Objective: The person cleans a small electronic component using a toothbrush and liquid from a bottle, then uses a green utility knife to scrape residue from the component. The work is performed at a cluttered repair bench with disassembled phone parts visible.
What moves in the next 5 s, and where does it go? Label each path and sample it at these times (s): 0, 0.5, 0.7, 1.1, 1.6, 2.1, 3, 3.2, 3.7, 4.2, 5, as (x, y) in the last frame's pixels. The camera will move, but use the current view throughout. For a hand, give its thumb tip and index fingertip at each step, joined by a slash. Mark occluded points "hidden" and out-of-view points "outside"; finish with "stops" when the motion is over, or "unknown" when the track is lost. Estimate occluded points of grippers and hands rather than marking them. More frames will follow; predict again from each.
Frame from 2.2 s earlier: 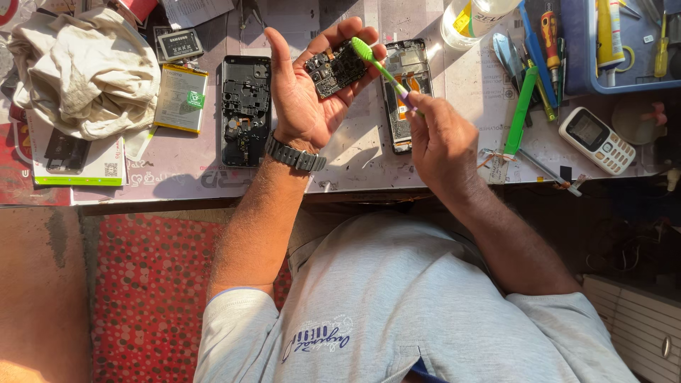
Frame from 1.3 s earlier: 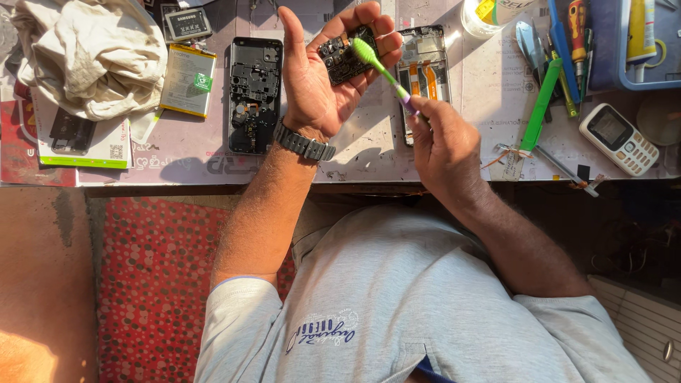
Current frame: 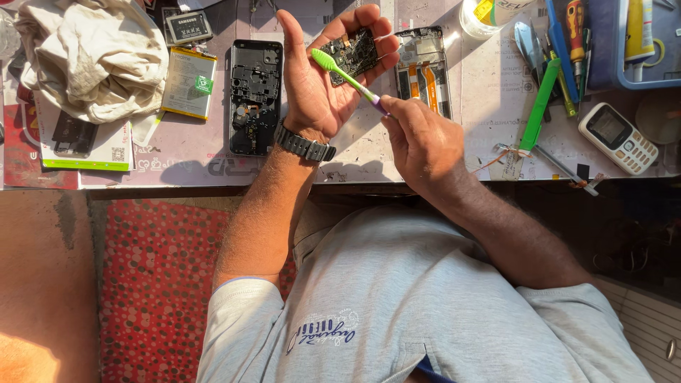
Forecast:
green and purple toothbrush: (368, 95) (390, 78) (389, 83) (407, 75) (391, 106) (403, 96) (377, 101) (407, 74) (382, 119) (398, 115) (483, 93)
left hand: (269, 22)/(369, 16) (270, 17)/(371, 15) (270, 18)/(371, 9) (270, 18)/(369, 8) (268, 20)/(365, 13) (262, 24)/(357, 12) (263, 20)/(362, 9) (265, 24)/(363, 12) (257, 19)/(355, 14) (254, 17)/(352, 10) (333, 30)/(372, 32)
right hand: (384, 120)/(389, 102) (400, 107)/(406, 90) (400, 111)/(406, 93) (415, 101)/(421, 87) (398, 126)/(402, 114) (411, 122)/(415, 108) (390, 125)/(395, 108) (417, 102)/(422, 85) (395, 139)/(398, 124) (409, 136)/(411, 120) (447, 114)/(461, 100)

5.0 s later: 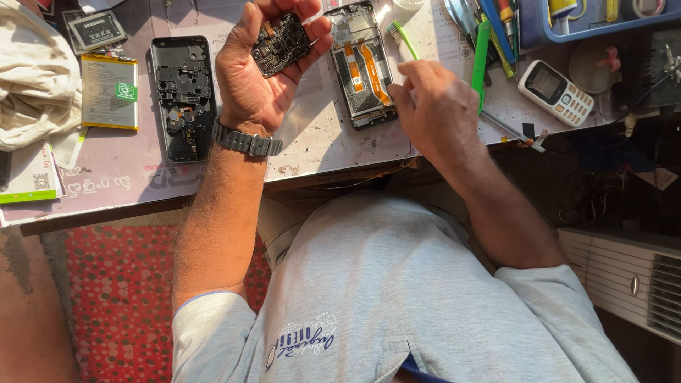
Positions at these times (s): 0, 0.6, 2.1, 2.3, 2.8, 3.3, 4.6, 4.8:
green and purple toothbrush: (417, 60) (406, 52) (428, 96) stops
black phone motherboard: (280, 44) (281, 45) (342, 26) (337, 38) (336, 44) (335, 43) (333, 42) (338, 32)
left hand: (240, 11)/(287, 8) (252, 26)/(282, 4) (314, 64)/(275, 19) (320, 78)/(299, 44) (317, 89)/(307, 56) stops
right hand: (389, 87)/(400, 70) (391, 68)/(396, 59) (347, 52)/outside (347, 61)/(351, 8) (344, 65)/(344, 9) (342, 63)/(335, 11) (351, 30)/(341, 16) (352, 16)/(360, 26)

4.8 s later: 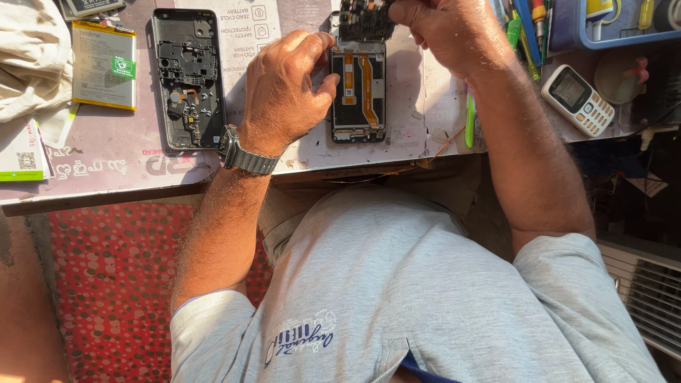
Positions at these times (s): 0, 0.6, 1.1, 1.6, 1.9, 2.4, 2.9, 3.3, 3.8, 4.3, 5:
black phone motherboard: (365, 19) (364, 15) (362, 25) (363, 24) (379, 24) (384, 92) (371, 99) (376, 102) hidden hidden (367, 95)
left hand: (336, 77)/(331, 47) (336, 79)/(331, 46) (338, 79)/(325, 68) (340, 80)/(322, 73) (340, 79)/(322, 70) (320, 57)/(306, 56) (203, 157)/(188, 153) (166, 189)/(154, 183) (173, 179)/(166, 169) (172, 163)/(168, 148) (183, 142)/(163, 148)
right hand: (382, 2)/(389, 14) outside/(389, 13) (383, 12)/outside (384, 12)/outside (406, 11)/(409, 11) (396, 90)/(398, 88) (389, 111)/(382, 111) (393, 111)/(393, 115) (407, 89)/(405, 86) unknown

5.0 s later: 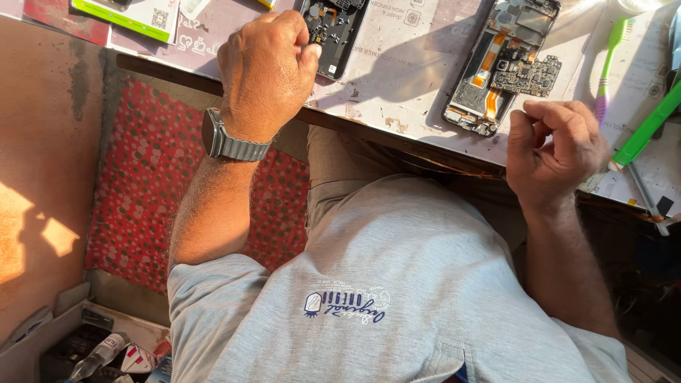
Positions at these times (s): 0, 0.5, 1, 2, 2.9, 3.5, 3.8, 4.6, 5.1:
green and purple toothbrush: (603, 89) (603, 89) (603, 89) (603, 89) (603, 102) outside (629, 96) outside outside
small charging-port circuit board: hidden hidden (396, 41) (539, 55) (536, 34) outside outside hidden hidden
left hand: (316, 50)/(298, 47) (314, 49)/(296, 53) (390, 48)/(385, 57) (529, 68)/(557, 26) (529, 44)/(552, 5) outside outside outside outside
right hand: (515, 106)/(527, 111) (504, 109)/(519, 112) (498, 109)/(511, 96) (546, 84)/(554, 76) (604, 107)/(619, 115) outside (616, 111)/(671, 80) outside outside

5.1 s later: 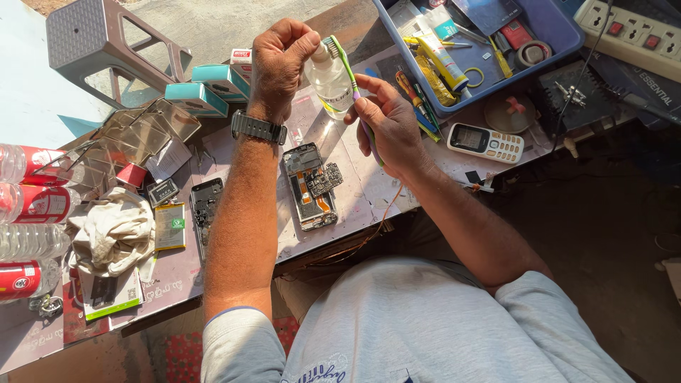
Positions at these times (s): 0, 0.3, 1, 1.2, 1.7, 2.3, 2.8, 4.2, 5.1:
green and purple toothbrush: (358, 98) (354, 100) (353, 124) (353, 154) (331, 212) (305, 210) (316, 194) (306, 183) (320, 181)
small charging-port circuit board: hidden hidden hidden (266, 128) (291, 196) (300, 203) (297, 198) (300, 187) (290, 193)
left hand: (314, 36)/(316, 39) (315, 39)/(311, 45) (298, 49)/(300, 56) (244, 97)/(277, 95) (234, 187)/(295, 164) (260, 184)/(307, 170) (256, 187)/(301, 164) (276, 191)/(302, 174) (301, 192)/(294, 186)
right hand: (356, 92)/(347, 73) (351, 100)/(344, 75) (357, 114)/(345, 90) (366, 145)/(346, 122) (357, 224)/(348, 204) (336, 223)/(320, 205) (342, 214)/(332, 194) (308, 194)/(310, 183) (335, 197)/(326, 169)

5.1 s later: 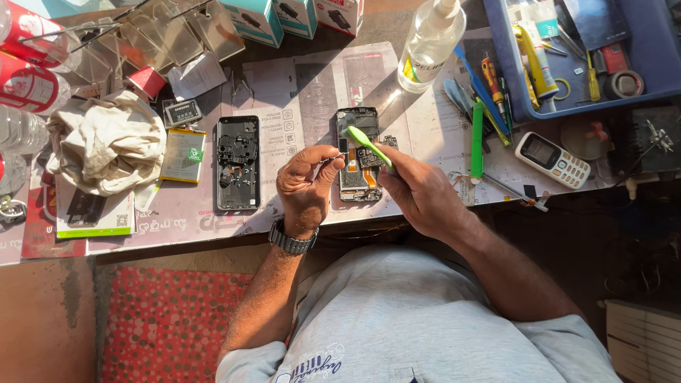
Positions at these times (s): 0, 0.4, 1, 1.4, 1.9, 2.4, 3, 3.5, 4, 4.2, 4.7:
green and purple toothbrush: (386, 162) (396, 182) (383, 180) (385, 178) (379, 177) (369, 139) (367, 110) (364, 111) (365, 107) (366, 107) (372, 106)
small charging-port circuit board: (329, 161) (337, 166) (339, 169) (338, 168) (336, 163) (327, 122) (324, 98) stops
left hand: (341, 164)/(336, 154) (346, 169)/(337, 159) (347, 170)/(339, 162) (347, 168)/(339, 162) (345, 161)/(338, 153) (333, 122)/(326, 114) (331, 98)/(325, 89) stops
right hand: (381, 180)/(381, 148) (389, 202)/(393, 171) (383, 203)/(381, 178) (384, 200)/(382, 174) (381, 196)/(378, 171) (364, 144)/(354, 118) (362, 117)/(357, 95) (356, 114)/(349, 88) (356, 113)/(349, 86) (358, 113)/(351, 87) (362, 111)/(355, 86)

